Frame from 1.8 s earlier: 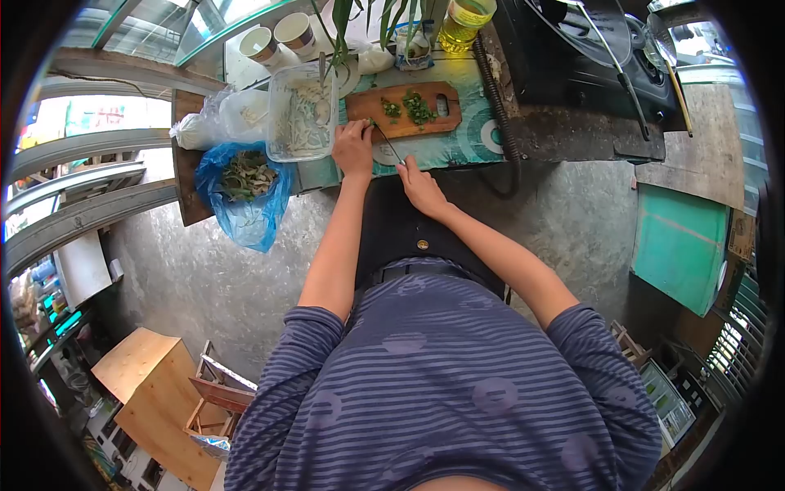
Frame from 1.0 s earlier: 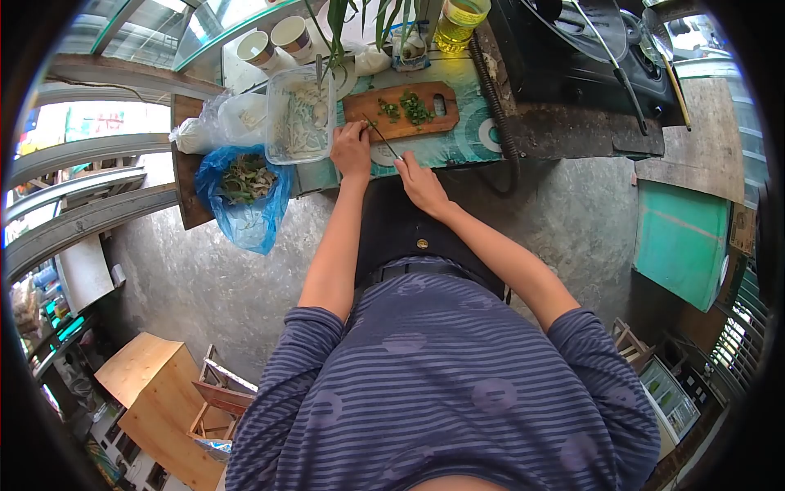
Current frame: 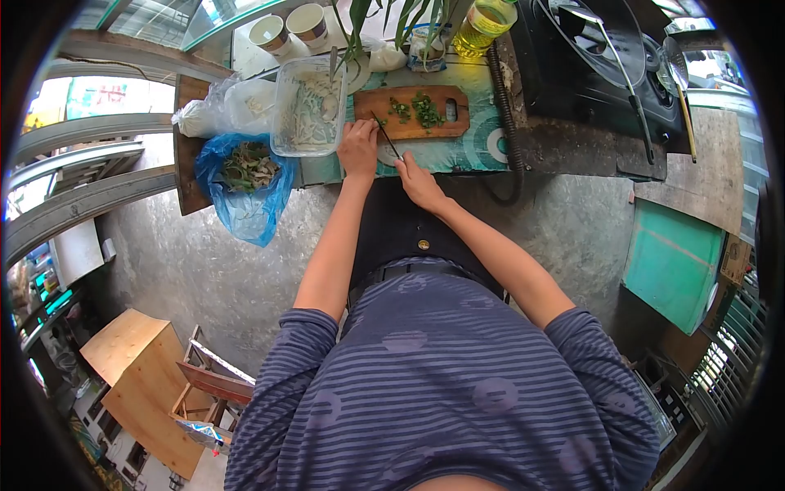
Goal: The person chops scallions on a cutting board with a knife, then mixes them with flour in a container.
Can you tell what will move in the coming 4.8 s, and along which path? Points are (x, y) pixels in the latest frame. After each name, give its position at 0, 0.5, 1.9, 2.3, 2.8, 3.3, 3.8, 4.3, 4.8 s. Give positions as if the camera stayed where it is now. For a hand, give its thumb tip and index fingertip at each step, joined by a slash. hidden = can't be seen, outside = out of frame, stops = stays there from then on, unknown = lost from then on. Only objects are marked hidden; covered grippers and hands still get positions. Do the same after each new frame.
right hand: (396, 162)/(402, 165) (405, 160)/(412, 163) (396, 163)/(402, 168) (391, 165)/(398, 167) (411, 159)/(416, 161) (413, 158)/(416, 162) (407, 159)/(411, 166) stops

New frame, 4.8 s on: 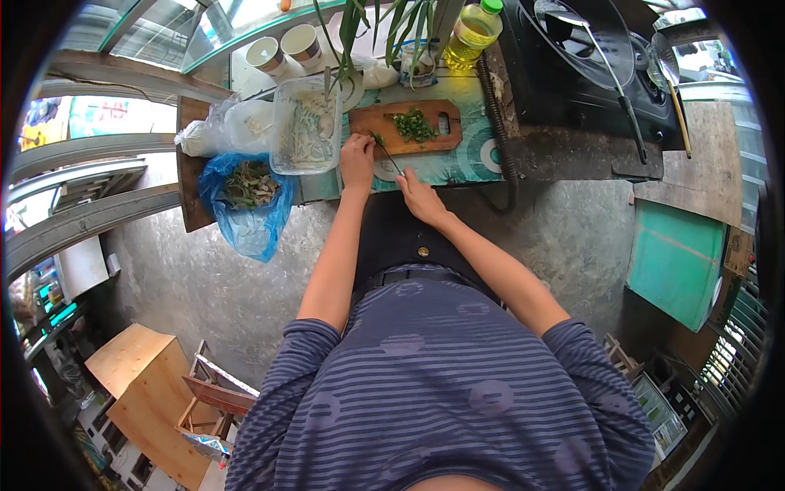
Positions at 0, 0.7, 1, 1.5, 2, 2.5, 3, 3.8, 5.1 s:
kitchen knife with wooden handle: (392, 161) (391, 160) (388, 162) (390, 164) (400, 161) (387, 165) (384, 171) (398, 167) (451, 141)
left hand: (372, 142)/(371, 140) (371, 142)/(368, 139) (369, 143)/(365, 141) (366, 144)/(362, 138) (366, 144)/(364, 139) (364, 145)/(362, 142) (362, 145)/(360, 143) (368, 144)/(365, 143) (387, 134)/(385, 132)
right hand: (400, 178)/(406, 180) (402, 175)/(408, 178) (400, 177)/(405, 181) (397, 177)/(406, 179) (409, 174)/(416, 176) (401, 177)/(406, 182) (395, 182)/(405, 182) (407, 176)/(414, 176) (452, 148)/(449, 152)

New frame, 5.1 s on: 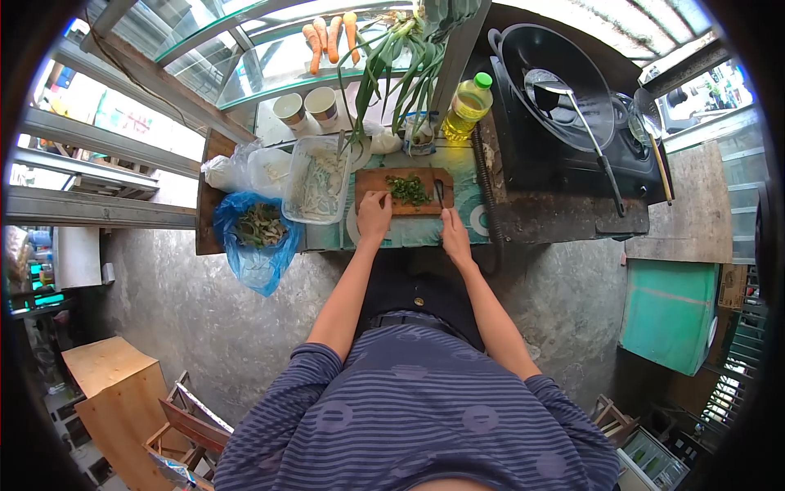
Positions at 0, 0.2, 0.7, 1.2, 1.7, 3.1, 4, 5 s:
kitchen knife with wooden handle: (442, 204) (443, 205) (418, 208) (464, 184) (466, 191) stops
bunch of whole scallions: (402, 61) (402, 61) (402, 61) (402, 61) (402, 61) (402, 61) (402, 61) (423, 54)
left hand: (387, 195)/(386, 193) (376, 191)/(376, 185) (379, 191)/(377, 181) (379, 194)/(381, 186) (376, 192)/(378, 184) (316, 236)/(310, 223) (235, 244)/(234, 237) (254, 241)/(254, 233)
right hand: (443, 211)/(441, 215) (447, 216)/(447, 220) (426, 220)/(429, 221) (465, 205)/(470, 193) (403, 228)/(402, 224) (312, 102)/(306, 101) (331, 49)/(338, 31) (409, 49)/(411, 37)

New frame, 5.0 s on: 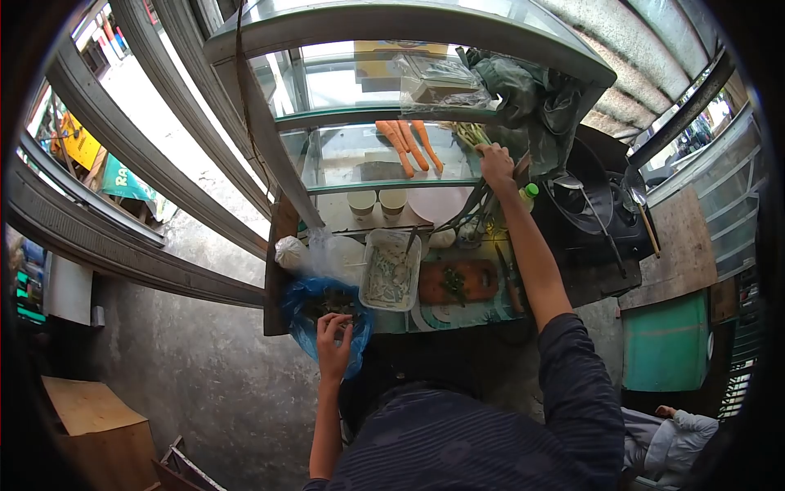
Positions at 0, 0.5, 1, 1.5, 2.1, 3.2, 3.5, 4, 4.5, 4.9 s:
bunch of whole scallions: (488, 166) (485, 169) (483, 172) (470, 161) (476, 173) (479, 162) stops
yellowish-green scallion leaf: hidden hidden hidden hidden hidden (439, 151) (401, 221) (310, 304) (331, 306) (332, 313)
left hand: (351, 326)/(350, 318) (340, 341)/(338, 333) (372, 304)/(373, 296) (366, 317)/(365, 309) (359, 336)/(358, 330) (422, 236)/(423, 228) (409, 228)/(412, 215) (304, 303)/(310, 295) (320, 315)/(325, 303) (319, 325)/(328, 312)
right hand: (476, 160)/(477, 149) (469, 126)/(471, 123) (491, 171)/(474, 176) (473, 134)/(475, 125) (454, 114)/(457, 103) (443, 151)/(436, 156) (419, 229)/(416, 238) (338, 313)/(338, 320) (372, 310)/(367, 302) (478, 144)/(491, 139)

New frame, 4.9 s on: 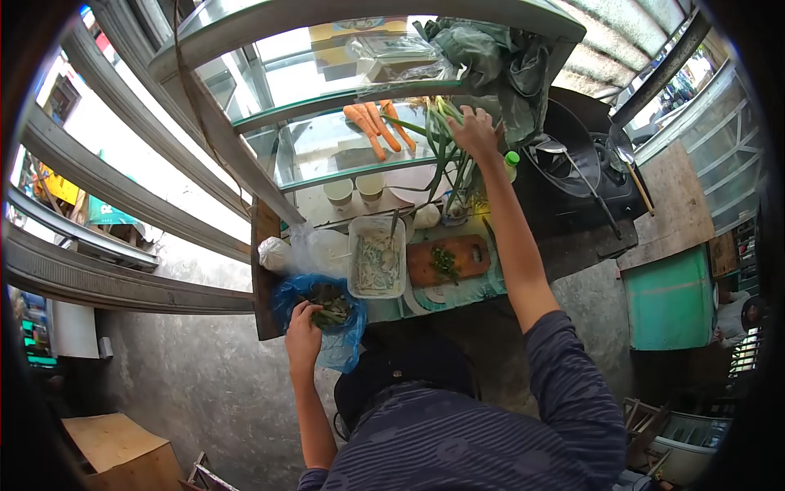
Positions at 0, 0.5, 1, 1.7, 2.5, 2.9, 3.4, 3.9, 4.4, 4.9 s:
flat green scallion leaf: hidden hidden hidden (358, 230) (307, 301) (312, 310) stops
long scallion stalk: hidden hidden hidden hidden hidden hidden hidden (433, 136) (397, 297) (448, 283)
left hand: (309, 323)/(317, 308) (412, 170)/(414, 156) (429, 153)/(414, 135) (348, 225)/(355, 218) (318, 309)/(309, 310) (314, 325)/(304, 319) (309, 340)/(302, 335) (340, 296)/(339, 288) (380, 273)/(393, 268) (449, 278)/(456, 281)
right hand: (449, 117)/(462, 110) (422, 126)/(429, 122) (456, 113)/(455, 113) (407, 240)/(393, 215) (427, 192)/(425, 180) (432, 137)/(433, 133) (435, 118)/(439, 115) (447, 143)/(437, 152) (415, 321)/(407, 317) (503, 254)/(503, 250)

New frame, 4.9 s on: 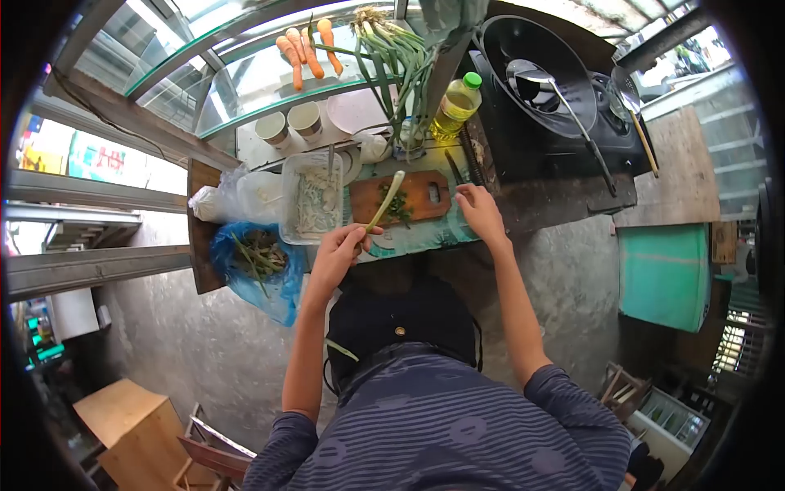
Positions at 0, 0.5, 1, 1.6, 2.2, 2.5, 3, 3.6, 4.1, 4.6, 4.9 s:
kitchen knife with wooden handle: (460, 182) (461, 186) (433, 213) (446, 220) (472, 205) (468, 201) (461, 194) (453, 187) stops
long scallion stalk: (365, 233) (409, 210) (408, 215) (413, 213) (414, 219) (370, 264) (280, 299) (203, 336) (275, 311) (300, 308) (261, 338)
left hand: (365, 228)/(378, 231) (416, 209)/(416, 209) (410, 214)/(412, 218) (418, 209)/(417, 213) (423, 203)/(425, 205) (365, 243)/(369, 236) (267, 287)/(271, 270) (178, 331)/(174, 317) (293, 298)/(296, 279) (311, 269)/(317, 270) (232, 303)/(237, 298)
right hand: (458, 197)/(460, 192) (464, 202)/(468, 183) (457, 225)/(456, 231) (458, 232)/(464, 231) (475, 214)/(474, 207) (455, 193)/(460, 172) (432, 170)/(436, 166) (231, 305)/(231, 299) (301, 290)/(306, 283) (319, 277)/(316, 268) (240, 256)/(237, 250)

